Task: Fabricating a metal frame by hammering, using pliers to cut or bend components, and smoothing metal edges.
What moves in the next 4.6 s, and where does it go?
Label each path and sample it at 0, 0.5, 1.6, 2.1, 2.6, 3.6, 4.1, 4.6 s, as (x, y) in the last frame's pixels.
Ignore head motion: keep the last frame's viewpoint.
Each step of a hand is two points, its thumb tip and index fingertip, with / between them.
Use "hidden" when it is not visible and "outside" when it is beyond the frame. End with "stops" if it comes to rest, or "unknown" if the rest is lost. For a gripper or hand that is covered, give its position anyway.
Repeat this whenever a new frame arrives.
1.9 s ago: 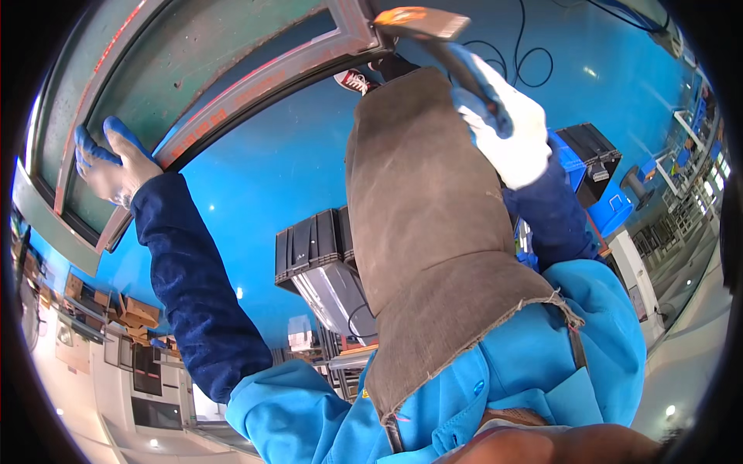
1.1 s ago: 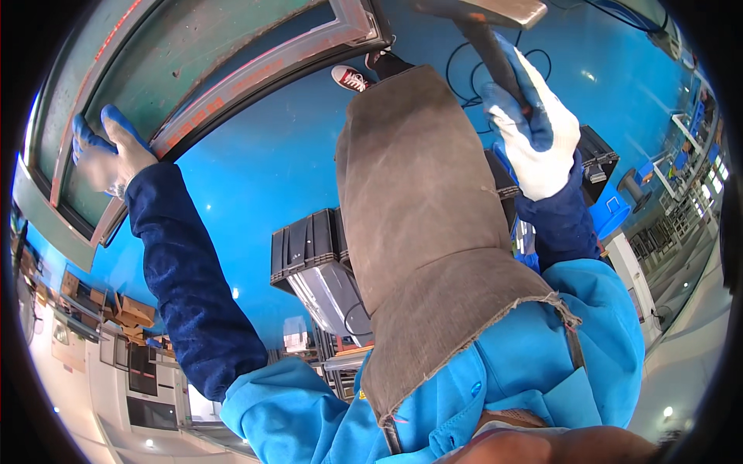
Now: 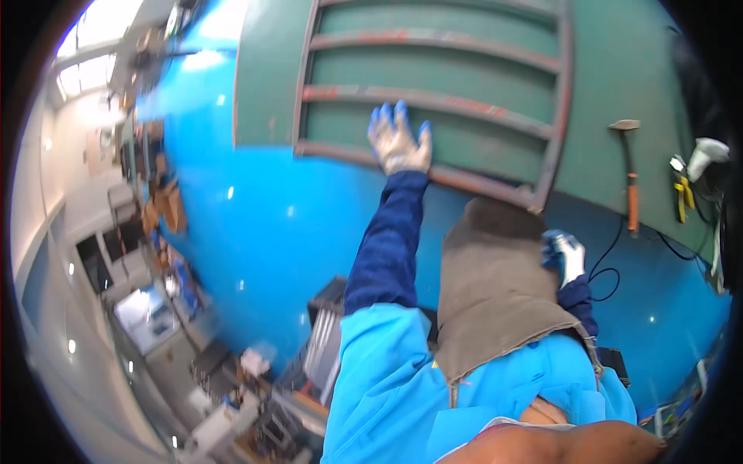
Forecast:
metal frame with crossbars: (430, 70) (430, 70) outside outside outside (377, 37) (367, 50) (426, 47)
hammer with orange and black handle: (630, 172) (630, 172) (630, 172) (630, 172) (630, 172) (630, 172) (615, 197) (596, 225)
left hand: (427, 129)/(402, 106) (422, 121)/(405, 92) outside outside outside (313, 48)/(311, 58) (328, 28)/(317, 35) (501, 113)/(499, 78)
right hand: (555, 233)/(549, 233) (529, 216)/(525, 212) (692, 367)/(697, 357) unknown

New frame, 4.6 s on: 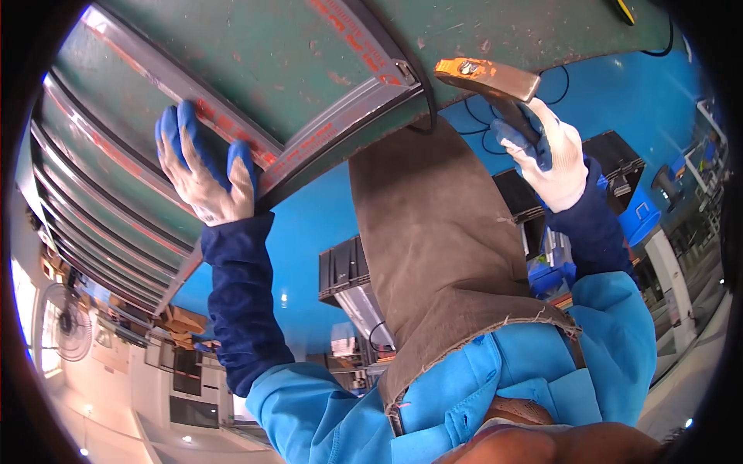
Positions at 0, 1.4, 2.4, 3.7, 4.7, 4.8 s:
metal frame with crossbars: (128, 174) (92, 94) stops
hammer with orange and black handle: (513, 116) (517, 115) outside stops
left hand: (244, 142)/(193, 110) (246, 143)/(195, 115) (289, 185)/(260, 175) (325, 231)/(297, 206) (332, 198)/(307, 172) (334, 200)/(310, 172)
right hand: (506, 135)/(507, 93) (503, 134)/(504, 91) (601, 22)/outside unknown

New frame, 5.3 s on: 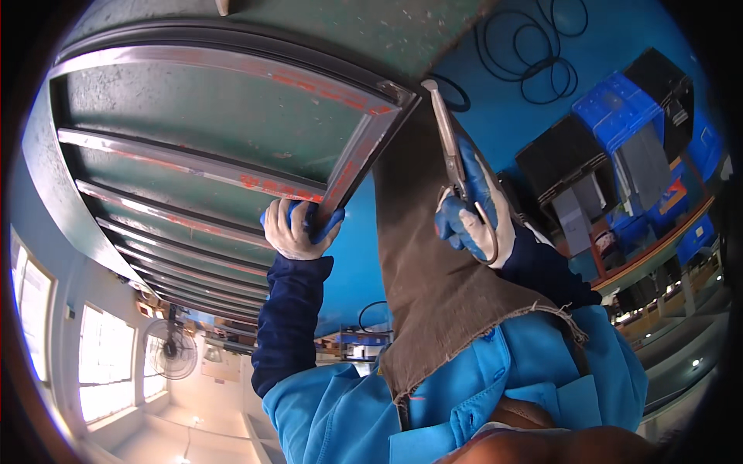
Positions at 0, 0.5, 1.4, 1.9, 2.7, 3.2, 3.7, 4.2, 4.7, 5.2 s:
metal frame with crossbars: (192, 220) (205, 222) (194, 218) (178, 216) (153, 234) (172, 226) (196, 231) (190, 236) (207, 233) (288, 240)
hammer with orange and black handle: (223, 7) (223, 7) (223, 7) (223, 7) (223, 7) (223, 7) outside outside stops
metal scissors: (455, 168) (425, 173) (402, 171) (468, 175) hidden hidden hidden hidden hidden hidden
left hand: (339, 211)/(308, 201) (334, 214)/(302, 202) (334, 215)/(298, 201) (332, 209)/(302, 206) (346, 206)/(318, 197) (338, 207)/(310, 203) (341, 226)/(323, 222) (327, 216)/(308, 213) (323, 216)/(307, 209) (361, 163)/(353, 140)
right hand: (453, 209)/(452, 149) (415, 208)/(431, 148) (382, 198)/(400, 151) (451, 204)/(470, 157) unknown

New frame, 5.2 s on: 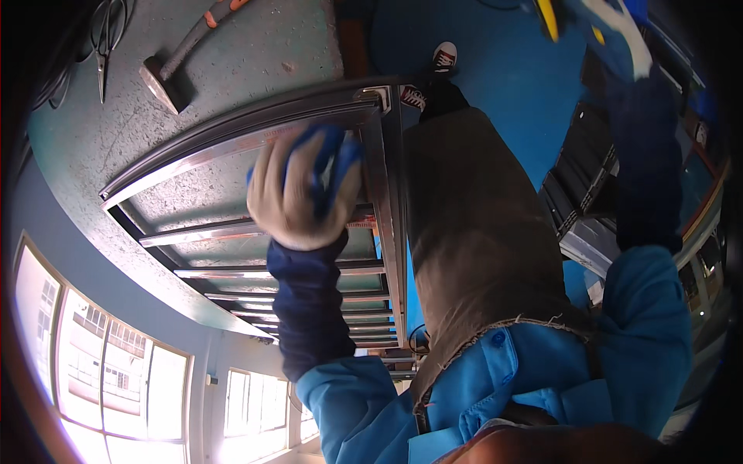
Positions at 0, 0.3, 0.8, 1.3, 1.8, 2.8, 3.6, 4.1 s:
yellow-handled cutting pliers: (563, 17) (560, 148) (506, 159) (488, 133) (481, 132) (474, 129) stops
black rubber sealing strip: (418, 80) (430, 71) (428, 69) (441, 58) (463, 55) (490, 50) (495, 46) (500, 46)
left hand: (378, 144)/(350, 124) (441, 54)/(429, 42) (462, 47)/(465, 36) (462, 39)/(457, 7) (481, 38)/(457, 1) (462, 36)/(486, 14) (478, 13)/(487, 25) (480, 5)/(478, 17)
right hand: outside (570, 203)/(537, 142) (502, 230)/(489, 179) (483, 190)/(485, 140) (483, 188)/(482, 139) (495, 195)/(492, 140) stops

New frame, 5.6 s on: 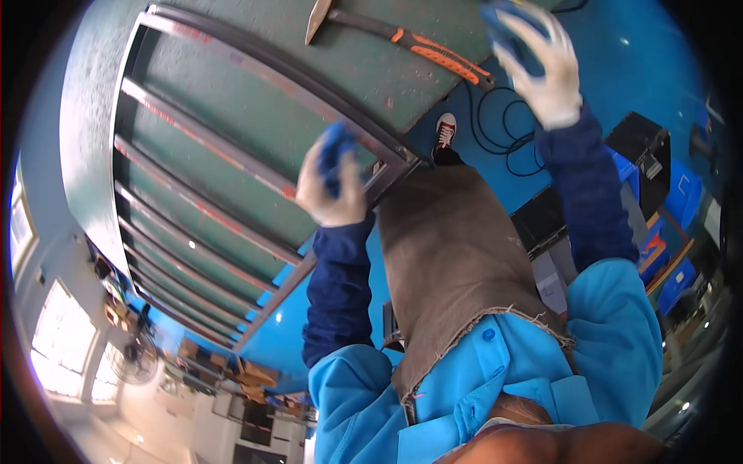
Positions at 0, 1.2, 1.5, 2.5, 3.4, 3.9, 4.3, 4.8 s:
metal frame with crossbars: (215, 209) (233, 243) (227, 257) (229, 253) (231, 200) (220, 211) (266, 214) (266, 214)
hammer with orange and black handle: (392, 35) outside (487, 104) stops
metal scissors: outside outside outside hidden outside (608, 4) hidden hidden
black rubber sealing strip: (505, 122) (505, 122) (505, 122) (505, 122) (505, 122) (505, 122) (505, 122) (456, 159)
left hand: (349, 154)/(337, 134) (275, 292)/(279, 290) (283, 303)/(279, 303) (280, 285)/(265, 286) (290, 279)/(272, 277) (295, 280)/(272, 274) (347, 242)/(330, 244) (461, 190)/(439, 179)
right hand: (503, 49)/(498, 16) (446, 10)/outside (346, 124)/(325, 75) (356, 51)/(349, 26) outside (598, 4)/(605, 4) unknown

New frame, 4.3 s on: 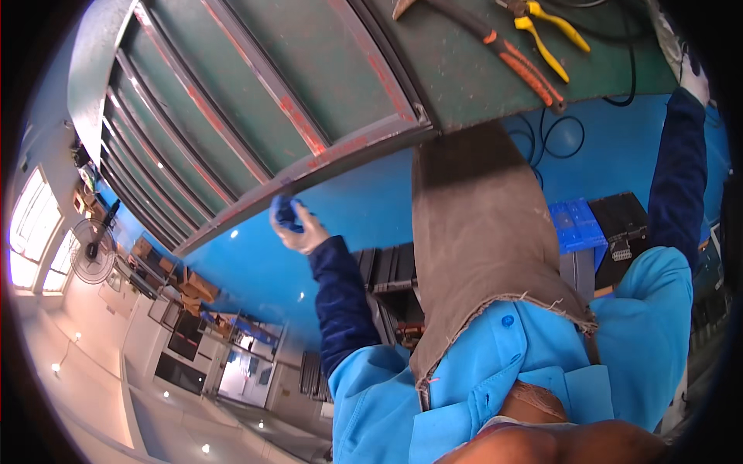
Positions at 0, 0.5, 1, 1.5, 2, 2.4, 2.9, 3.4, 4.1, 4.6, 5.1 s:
hammer with orange and black handle: (482, 32) (482, 32) (482, 32) (482, 32) (482, 32) (482, 32) (482, 32) (488, 98) (487, 183) (493, 180) (489, 168)
black rubber sealing strip: (536, 139) (444, 150) (419, 146) (424, 137) (431, 134) (435, 133) (447, 132) (434, 132) (427, 133) stops
left hand: (304, 194)/(285, 191) (452, 179)/(432, 159) (382, 174)/(380, 159) (378, 160)/(393, 146) (380, 163)/(398, 151) (383, 158)/(400, 142) (393, 159)/(405, 144) (399, 152)/(411, 135) (405, 144)/(412, 127) (408, 144)/(412, 128) (410, 138)/(412, 126)
right hand: (680, 85)/(686, 85) (462, 143)/(463, 117) (452, 139)/(453, 118) (446, 140)/(447, 121) (446, 137)/(448, 118) (444, 138)/(447, 119) (448, 142)/(446, 118) (522, 80)/(519, 53) (499, 195)/(472, 198) (478, 210)/(476, 203) (479, 200)/(480, 194)

